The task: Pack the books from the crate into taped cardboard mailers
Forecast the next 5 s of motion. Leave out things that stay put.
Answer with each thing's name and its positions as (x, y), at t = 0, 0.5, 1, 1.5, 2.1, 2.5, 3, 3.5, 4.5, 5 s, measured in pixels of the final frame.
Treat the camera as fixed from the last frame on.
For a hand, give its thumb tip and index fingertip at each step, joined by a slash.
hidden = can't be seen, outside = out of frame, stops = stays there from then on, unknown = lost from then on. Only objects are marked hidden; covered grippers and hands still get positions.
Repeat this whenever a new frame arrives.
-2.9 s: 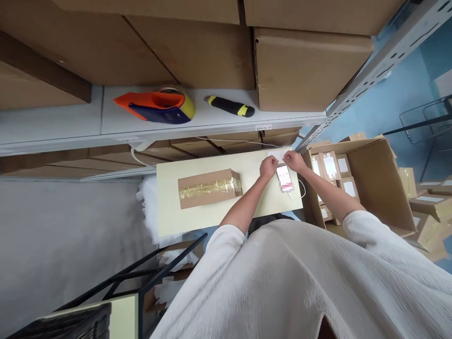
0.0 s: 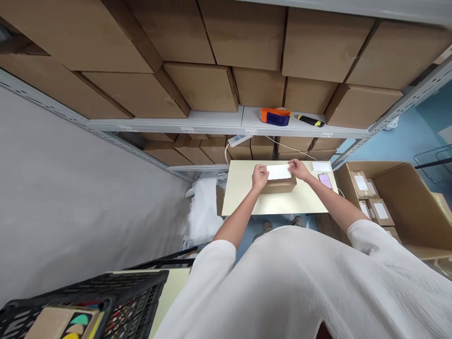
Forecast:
small taped cardboard box: (279, 181) (279, 181) (279, 181) (279, 181) (279, 181) (279, 181) (275, 178) (300, 175) (397, 213) (380, 214)
white shipping label: (278, 171) (276, 174) (275, 175) (275, 175) (275, 175) (275, 175) (276, 176) (301, 175) (401, 214) (384, 213)
left hand: (267, 172)/(265, 167) (264, 175)/(263, 169) (264, 176)/(266, 172) (267, 180)/(272, 178) (267, 182)/(271, 173) (271, 186)/(270, 174) (268, 186)/(262, 173) (291, 183)/(287, 169) (383, 212)/(390, 199) (373, 203)/(377, 199)
right hand: (289, 169)/(289, 164) (286, 172)/(287, 167) (286, 173)/(285, 170) (276, 186)/(275, 175) (274, 187)/(277, 173) (278, 185)/(283, 172) (287, 184)/(292, 172) (313, 185)/(320, 174) (410, 233)/(428, 230) (394, 227)/(405, 228)

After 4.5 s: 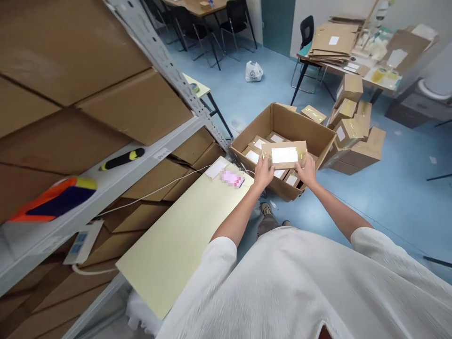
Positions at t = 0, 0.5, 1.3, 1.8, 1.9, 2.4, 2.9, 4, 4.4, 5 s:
small taped cardboard box: (285, 154) (285, 157) (288, 153) (280, 133) (277, 132) (270, 131) stops
white shipping label: (285, 154) (285, 156) (288, 153) (280, 133) (277, 132) (269, 129) stops
left hand: (272, 167)/(269, 153) (272, 159)/(273, 152) (276, 155)/(276, 149) unknown
right hand: (297, 164)/(304, 150) (295, 163)/(302, 155) (297, 156)/(305, 151) (287, 131)/(293, 121) (282, 130)/(287, 120) (268, 140)/(274, 135) (265, 144)/(268, 140) (286, 157)/(286, 154) (286, 162)/(283, 159) (254, 193)/(249, 191)

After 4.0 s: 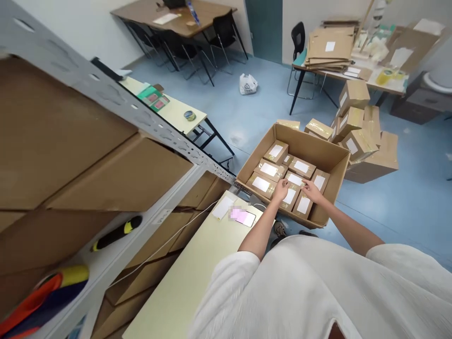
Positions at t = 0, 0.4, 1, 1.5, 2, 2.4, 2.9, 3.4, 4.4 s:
left hand: (289, 183)/(288, 178) (288, 195)/(286, 190) (263, 257)/(259, 248) outside outside outside outside unknown
right hand: (301, 186)/(299, 180) (302, 193)/(298, 187) (273, 238)/(267, 234) outside outside outside outside outside outside

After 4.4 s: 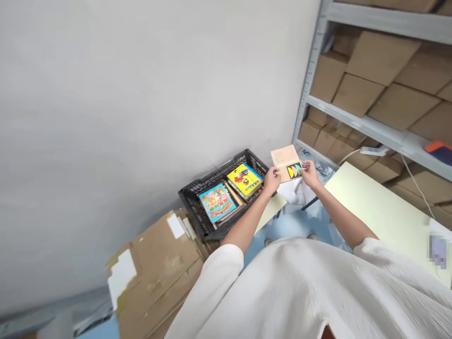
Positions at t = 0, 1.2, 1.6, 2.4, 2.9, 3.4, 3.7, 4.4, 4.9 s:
tan book with colorful shapes: (287, 164) (356, 194) (353, 191) (352, 193) (356, 193) (353, 194) (352, 194) (360, 189) (344, 185)
left hand: (278, 176)/(279, 171) (348, 198)/(350, 195) (346, 196)/(348, 195) (347, 190)/(350, 184) (347, 190)/(349, 187) (347, 196)/(350, 192) (345, 198)/(348, 193) (361, 188)/(359, 189) (342, 184)/(342, 178)
right hand: (298, 169)/(303, 164) (364, 206)/(363, 200) (362, 201)/(360, 197) (355, 203)/(355, 200) (356, 201)/(357, 200) (355, 200)/(359, 199) (356, 200)/(358, 201) (367, 190)/(362, 191) (348, 194)/(346, 193)

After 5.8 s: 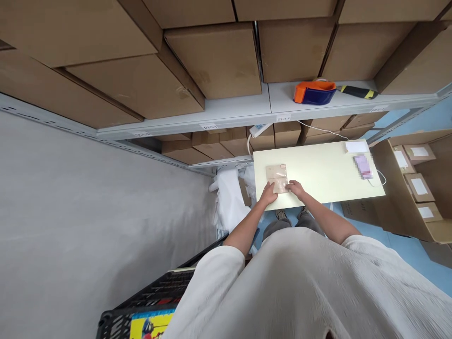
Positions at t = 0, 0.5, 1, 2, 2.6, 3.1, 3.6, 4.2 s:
tan book with colorful shapes: (277, 178) (292, 171) (278, 172) (272, 169) (264, 163) stops
left hand: (278, 195)/(275, 183) (293, 184)/(291, 174) (274, 180)/(268, 171) (273, 196)/(273, 182) (264, 188)/(264, 175) (266, 187)/(268, 175) (282, 181)/(283, 171) (294, 183)/(293, 175)
right hand: (286, 186)/(287, 183) (297, 176)/(298, 177) (283, 180)/(280, 180) (288, 196)/(281, 188) (278, 189)/(273, 184) (281, 181)/(275, 175) (321, 111)/(323, 94) (322, 105)/(319, 96)

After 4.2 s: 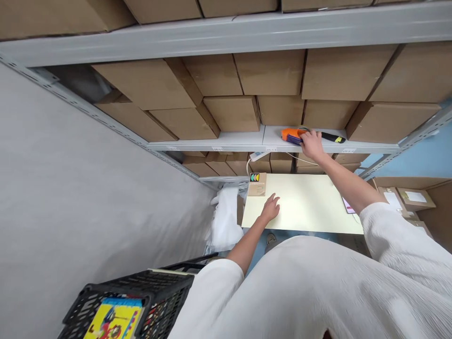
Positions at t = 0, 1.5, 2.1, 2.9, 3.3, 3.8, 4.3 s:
orange and blue tape dispenser: (295, 137) (335, 207) (336, 205) (336, 205) (336, 205) hidden hidden
left hand: (278, 206)/(280, 199) (299, 215)/(301, 210) (283, 220)/(284, 212) (235, 238)/(234, 230) (221, 243)/(221, 236) (221, 238)/(219, 237) (227, 239)/(225, 238)
right hand: (300, 144)/(300, 138) (332, 215)/(333, 211) (306, 204)/(304, 200) (242, 221)/(241, 220) (231, 225)/(231, 224) (229, 223)/(229, 223) (232, 232)/(232, 230)

